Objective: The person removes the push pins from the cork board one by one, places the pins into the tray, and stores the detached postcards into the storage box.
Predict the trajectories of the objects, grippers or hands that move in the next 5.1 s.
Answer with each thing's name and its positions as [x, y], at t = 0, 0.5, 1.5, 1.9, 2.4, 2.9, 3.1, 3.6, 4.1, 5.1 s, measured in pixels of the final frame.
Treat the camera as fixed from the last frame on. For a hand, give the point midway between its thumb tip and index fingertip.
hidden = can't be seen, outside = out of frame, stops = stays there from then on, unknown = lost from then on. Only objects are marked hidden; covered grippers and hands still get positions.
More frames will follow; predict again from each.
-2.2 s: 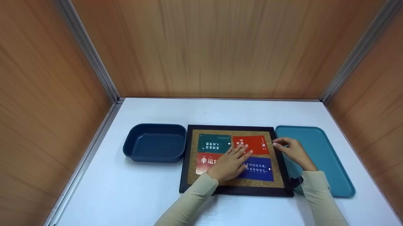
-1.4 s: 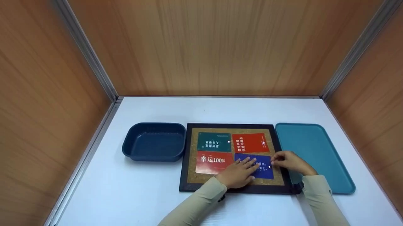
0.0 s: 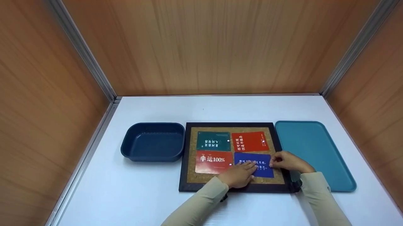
small silver push pin: [270, 166] [270, 167] [270, 166] [270, 166] [270, 166] [271, 166] [271, 165] [272, 163] [273, 161] [281, 148]
right hand: [268, 165] [268, 166] [269, 166] [268, 166] [269, 166] [269, 166] [269, 165] [269, 163] [270, 161] [279, 147]

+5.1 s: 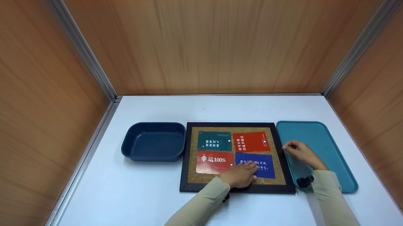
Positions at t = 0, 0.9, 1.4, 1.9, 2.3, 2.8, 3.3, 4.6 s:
small silver push pin: [283, 148] [298, 142] [303, 143] [308, 145] [309, 147] stops
right hand: [280, 148] [297, 142] [302, 143] [306, 145] [308, 146] stops

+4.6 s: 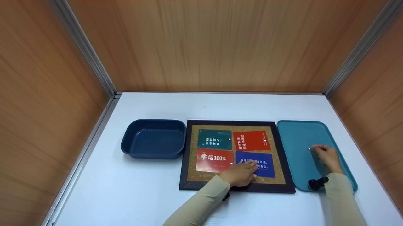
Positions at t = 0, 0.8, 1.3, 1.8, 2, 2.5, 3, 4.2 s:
right hand: [310, 147] [300, 141] [290, 141] [280, 147] [278, 149] [274, 152] [272, 151] [270, 153]

